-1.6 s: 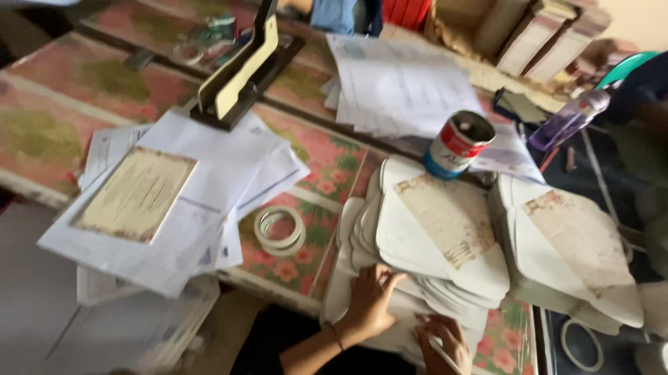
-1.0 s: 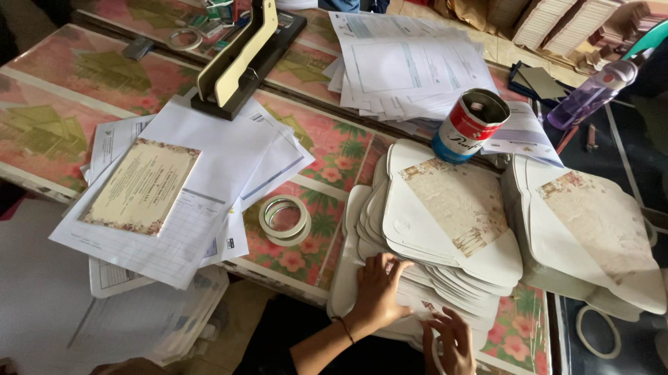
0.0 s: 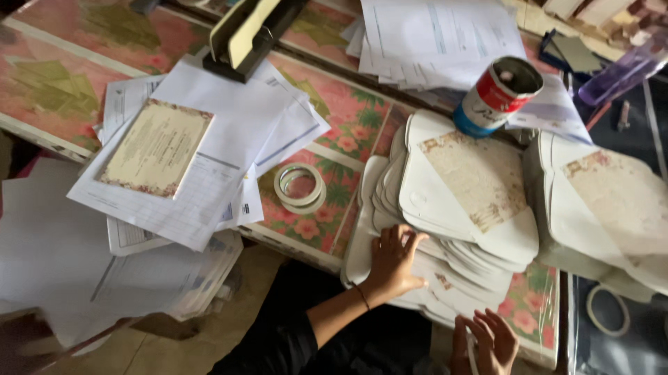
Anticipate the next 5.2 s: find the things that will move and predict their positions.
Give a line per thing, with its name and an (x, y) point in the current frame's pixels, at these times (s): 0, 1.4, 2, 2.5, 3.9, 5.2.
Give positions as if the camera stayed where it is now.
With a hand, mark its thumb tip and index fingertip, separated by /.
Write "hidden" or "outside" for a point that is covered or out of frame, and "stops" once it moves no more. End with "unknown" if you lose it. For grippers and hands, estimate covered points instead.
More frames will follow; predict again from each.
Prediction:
thin white tape roll: (471, 351) (462, 332) (493, 322) (473, 320) (454, 329) (474, 315)
fanned stack of white floral envelope blanks: (454, 203) (454, 203) (468, 222) (462, 222) stops
left hand: (424, 290)/(425, 243) (370, 292)/(376, 253) (428, 263)/(428, 262) (419, 283)/(429, 246) (367, 290)/(379, 247) (424, 285)/(437, 246)
right hand: (458, 322)/(468, 323) (432, 303)/(442, 305) (464, 283)/(473, 289) (450, 291)/(452, 288) (419, 299)/(427, 298) (448, 292)/(454, 289)

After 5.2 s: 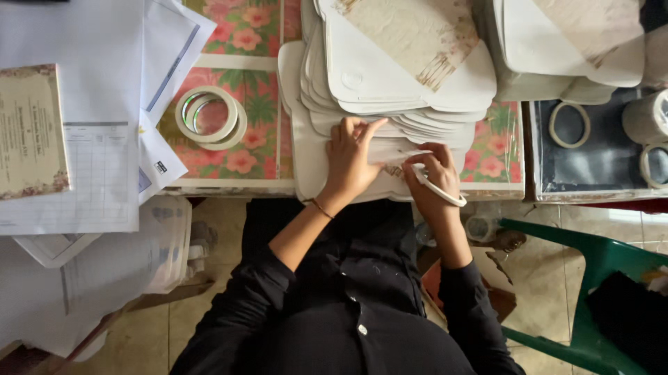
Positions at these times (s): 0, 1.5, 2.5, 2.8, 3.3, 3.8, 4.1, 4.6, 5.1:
thin white tape roll: (437, 185) (433, 204) (436, 200) (429, 217) (385, 216) (424, 211) (427, 206) (449, 193) (436, 196)
fanned stack of white floral envelope blanks: (395, 81) (395, 81) (395, 81) (395, 81) (395, 81) (395, 81) (396, 100) (405, 84) (396, 97)
left hand: (383, 174)/(384, 127) (326, 205)/(314, 150) (384, 184)/(380, 135) (386, 185)/(380, 139) (326, 194)/(327, 148) (327, 204)/(324, 158) (355, 199)/(356, 162) (374, 132)/(392, 123) (390, 177)/(378, 143)
right hand: (408, 171)/(413, 167) (396, 189)/(406, 187) (403, 179)/(410, 169) (398, 189)/(400, 189) (345, 202)/(349, 199) (385, 192)/(393, 188) (393, 189)/(403, 190) (416, 159)/(419, 161) (405, 174)/(409, 171)

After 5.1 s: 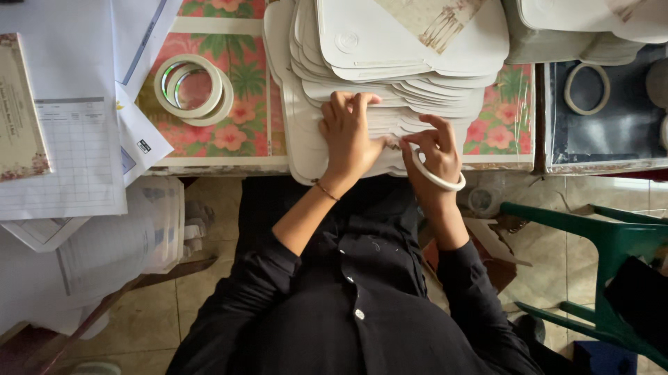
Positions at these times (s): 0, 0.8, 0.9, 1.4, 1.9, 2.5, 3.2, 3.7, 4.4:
thin white tape roll: (438, 170) (375, 195) (376, 198) (429, 182) (462, 167) (438, 181) (378, 191) (438, 181) (481, 150)
fanned stack of white floral envelope blanks: (395, 57) (395, 57) (395, 57) (397, 59) (411, 23) (396, 54) (396, 54) (396, 54) (416, 29)
left hand: (389, 151)/(375, 112) (321, 182)/(301, 118) (326, 183)/(306, 120) (355, 171)/(352, 118) (405, 94)/(397, 112) (390, 150)/(378, 117) (323, 180)/(308, 129) (329, 181)/(313, 126) (395, 48)/(403, 57)
right hand: (405, 146)/(409, 143) (332, 176)/(339, 175) (336, 176)/(337, 175) (392, 166)/(403, 165) (430, 119)/(431, 123) (404, 148)/(407, 150) (336, 177)/(341, 173) (398, 163)/(407, 160) (463, 95)/(465, 92)

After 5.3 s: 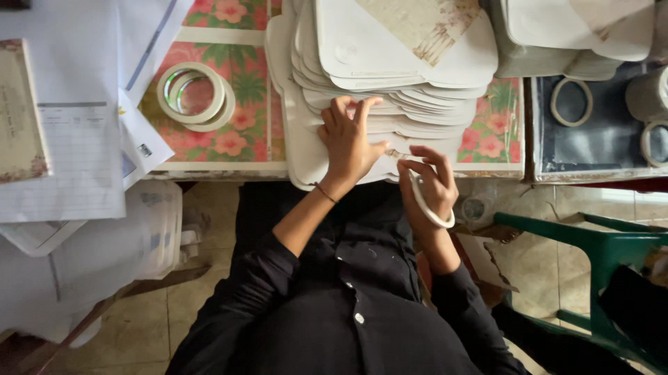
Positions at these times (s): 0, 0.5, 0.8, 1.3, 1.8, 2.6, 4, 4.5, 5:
thin white tape roll: (431, 200) (376, 197) (417, 200) (378, 200) (430, 187) (448, 170) (371, 196) (433, 184) (448, 168)
fanned stack of white floral envelope blanks: (388, 65) (388, 65) (388, 65) (388, 65) (388, 65) (397, 37) (391, 59) (391, 59) (388, 42)
left hand: (388, 154)/(377, 108) (320, 185)/(314, 134) (325, 188)/(318, 137) (321, 184)/(317, 140) (324, 187)/(317, 143) (379, 109)/(386, 96) (326, 189)/(308, 129) (330, 184)/(327, 128) (375, 131)/(377, 133)
right hand: (399, 169)/(402, 168) (337, 184)/(340, 179) (377, 164)/(397, 138) (333, 184)/(340, 180) (390, 173)/(401, 170) (413, 137)/(416, 138) (331, 184)/(337, 180) (395, 172)/(405, 170) (410, 144)/(416, 143)

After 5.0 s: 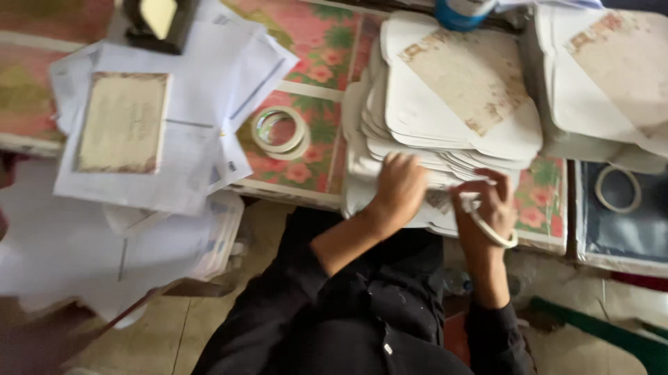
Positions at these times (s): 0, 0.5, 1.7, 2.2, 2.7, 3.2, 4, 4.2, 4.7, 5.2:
thin white tape roll: (490, 223) (473, 230) (466, 250) (436, 246) (423, 248) (471, 243) (477, 231) (472, 240) (423, 238) (460, 237)
fanned stack of white floral envelope blanks: (449, 112) (444, 122) (444, 122) (444, 122) (444, 122) (454, 129) (446, 128) stops
left hand: (426, 181)/(427, 183) (415, 198)/(426, 172) (427, 201)/(422, 180) (369, 199)/(373, 174) (370, 221)/(371, 177) (418, 228)/(419, 195) (425, 205)/(423, 166) (431, 208)/(425, 165) (366, 209)/(373, 166) (370, 222)/(373, 181)
right hand: (456, 197)/(462, 196) (444, 207)/(446, 206) (443, 216)/(447, 216) (400, 225)/(405, 219) (391, 219)/(405, 202) (434, 219)/(449, 220) (448, 208)/(453, 205) (446, 211)/(447, 213) (386, 222)/(391, 218) (425, 220)/(434, 218)

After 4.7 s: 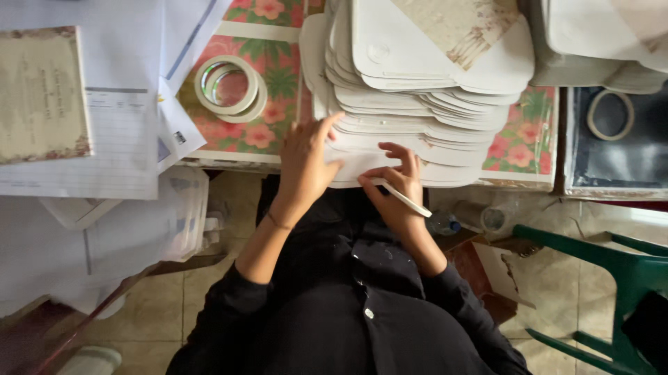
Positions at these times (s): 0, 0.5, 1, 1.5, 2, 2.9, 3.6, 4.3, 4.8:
thin white tape roll: (404, 198) (445, 192) (483, 182) (462, 179) (452, 210) (450, 193) (492, 183) (459, 198) (402, 195)
fanned stack of white floral envelope blanks: (423, 63) (423, 63) (426, 63) (425, 65) (425, 65) (425, 65) (440, 48) (426, 64) (426, 64)
left hand: (340, 171)/(342, 121) (347, 185)/(344, 139) (398, 144)/(394, 140) (397, 163)/(400, 119) (410, 164)/(401, 121) (344, 185)/(344, 135) (435, 104)/(431, 106) (414, 158)/(405, 113) (341, 177)/(340, 128)
right hand: (362, 185)/(368, 179) (406, 176)/(415, 174) (437, 152)/(451, 154) (431, 163)/(431, 157) (421, 179)/(423, 180) (413, 175)/(421, 174) (458, 134)/(468, 138) (428, 165)/(431, 171) (362, 184)/(367, 178)

